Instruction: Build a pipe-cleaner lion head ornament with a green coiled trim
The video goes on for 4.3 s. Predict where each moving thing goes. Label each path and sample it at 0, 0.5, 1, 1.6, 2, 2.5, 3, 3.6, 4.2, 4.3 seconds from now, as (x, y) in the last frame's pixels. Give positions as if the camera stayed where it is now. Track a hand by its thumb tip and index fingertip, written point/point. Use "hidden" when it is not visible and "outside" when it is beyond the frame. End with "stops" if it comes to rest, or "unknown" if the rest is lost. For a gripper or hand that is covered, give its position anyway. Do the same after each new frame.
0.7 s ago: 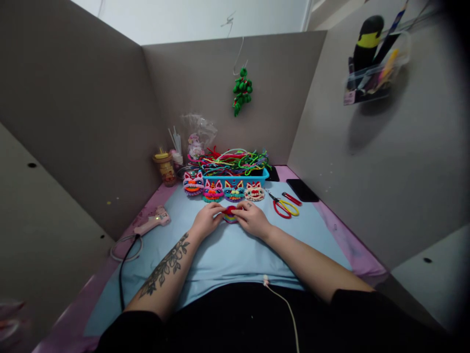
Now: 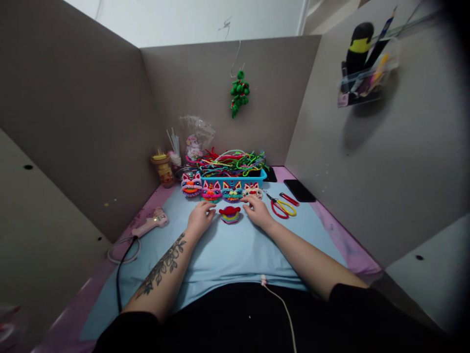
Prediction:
left hand: (214, 210)/(217, 207) (228, 215)/(232, 211) (221, 209)/(224, 203) (218, 212)/(222, 211) (213, 206)/(217, 203) (212, 207)/(216, 203) (212, 208)/(216, 203) (207, 213)/(211, 210) (212, 215)/(215, 212) (211, 215)/(215, 213)
right hand: (244, 206)/(239, 201) (238, 209)/(235, 209) (242, 205)/(239, 203) (240, 209)/(236, 211) (247, 201)/(244, 203) (250, 187)/(249, 188) (246, 164)/(245, 168) (235, 169)/(236, 171) (243, 174)/(242, 178) (241, 177)/(241, 181)

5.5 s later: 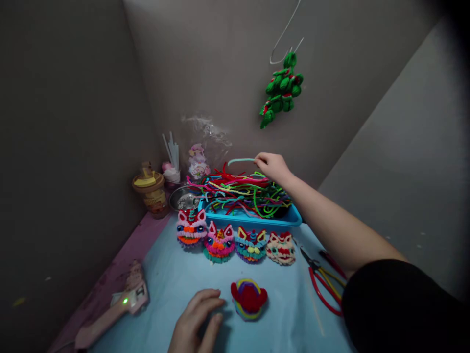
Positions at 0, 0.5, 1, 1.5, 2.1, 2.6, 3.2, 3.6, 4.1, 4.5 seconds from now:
mint green pipe cleaner: (244, 160) (253, 140) (223, 318) (252, 293) (242, 297) (247, 312) (249, 315) outside (227, 326) (220, 328)
left hand: (218, 316)/(225, 305) (215, 315)/(223, 304) (196, 311)/(204, 298) (194, 300)/(194, 289) (185, 279)/(185, 275) (191, 279)/(190, 279) (198, 286)/(194, 284) (236, 352)/(238, 344) outside/(266, 344) (243, 349)/(230, 314)
right hand: (256, 160)/(254, 164) (269, 151)/(264, 154) (254, 322)/(242, 315) (302, 280)/(288, 273) (301, 289)/(290, 286) (309, 314)/(304, 314) (309, 316)/(304, 316) (295, 342)/(292, 346) (304, 267)/(303, 262) (306, 269)/(302, 254)

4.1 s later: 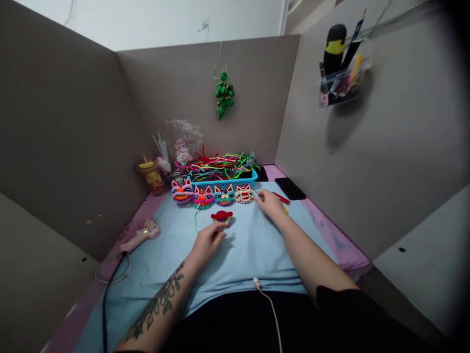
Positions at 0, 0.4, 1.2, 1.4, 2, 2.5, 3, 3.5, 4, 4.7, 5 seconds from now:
mint green pipe cleaner: (204, 223) (198, 218) (208, 200) (213, 206) (216, 210) (215, 210) (218, 210) (217, 210) (215, 219) (217, 212) (217, 210)
thin white rod: hidden hidden (216, 199) (218, 205) (211, 207) (214, 209) (213, 205) (217, 210) (216, 221) (214, 211) (212, 208)
left hand: (225, 235)/(227, 227) (210, 222)/(205, 215) (211, 204)/(212, 199) (217, 210)/(219, 208) (217, 211)/(220, 215) (219, 213)/(222, 218) (221, 217)/(223, 214) (216, 215)/(218, 214) (215, 217)/(216, 217) (218, 217)/(219, 216) (218, 217)/(219, 214)
right hand: (256, 200)/(256, 198) (260, 204)/(259, 197) (224, 203)/(220, 203) (226, 209)/(220, 206) (224, 213)/(220, 208) (223, 213)/(220, 211) (227, 210)/(223, 210) (224, 214)/(218, 214) (223, 218)/(217, 221) (225, 211)/(221, 212) (227, 210)/(223, 210)

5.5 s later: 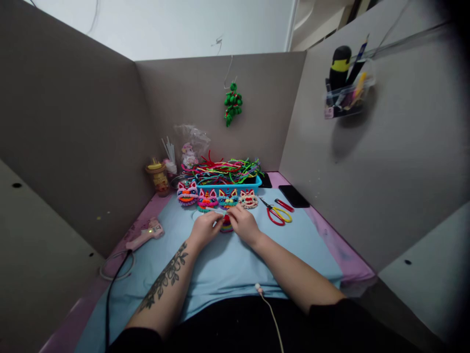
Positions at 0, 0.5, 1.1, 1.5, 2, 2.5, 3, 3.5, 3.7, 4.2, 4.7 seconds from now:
thin white rod: (219, 211) (221, 213) (220, 223) (219, 224) (219, 211) (219, 210) (221, 213) (220, 222) (220, 221) (220, 212) (220, 205)

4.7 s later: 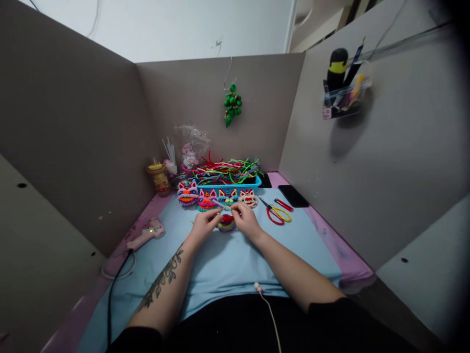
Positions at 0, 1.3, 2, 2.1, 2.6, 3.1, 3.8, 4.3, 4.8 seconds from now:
mint green pipe cleaner: (225, 208) (224, 211) (221, 216) (221, 217) (222, 218) (223, 211) (225, 210) (222, 211) (223, 217)
thin white rod: (220, 205) (221, 210) (220, 217) (220, 218) (219, 220) (220, 211) (220, 209) (221, 210) (221, 219)

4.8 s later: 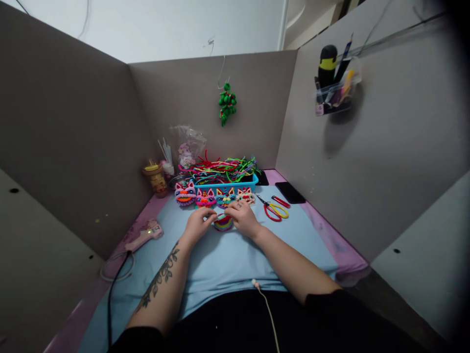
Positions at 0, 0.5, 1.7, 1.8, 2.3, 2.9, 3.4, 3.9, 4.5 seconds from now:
mint green pipe cleaner: (220, 216) (221, 213) (221, 210) (221, 210) (222, 211) (223, 215) (224, 216) (223, 207) (223, 210)
thin white rod: (218, 218) (217, 215) (218, 209) (219, 209) (220, 211) (220, 216) (221, 218) (218, 206) (220, 209)
right hand: (231, 214)/(224, 215) (229, 211)/(227, 213) (232, 212)/(227, 211) (231, 212)/(226, 211) (233, 214)/(227, 213) (233, 213)/(228, 214) (233, 211)/(229, 213) stops

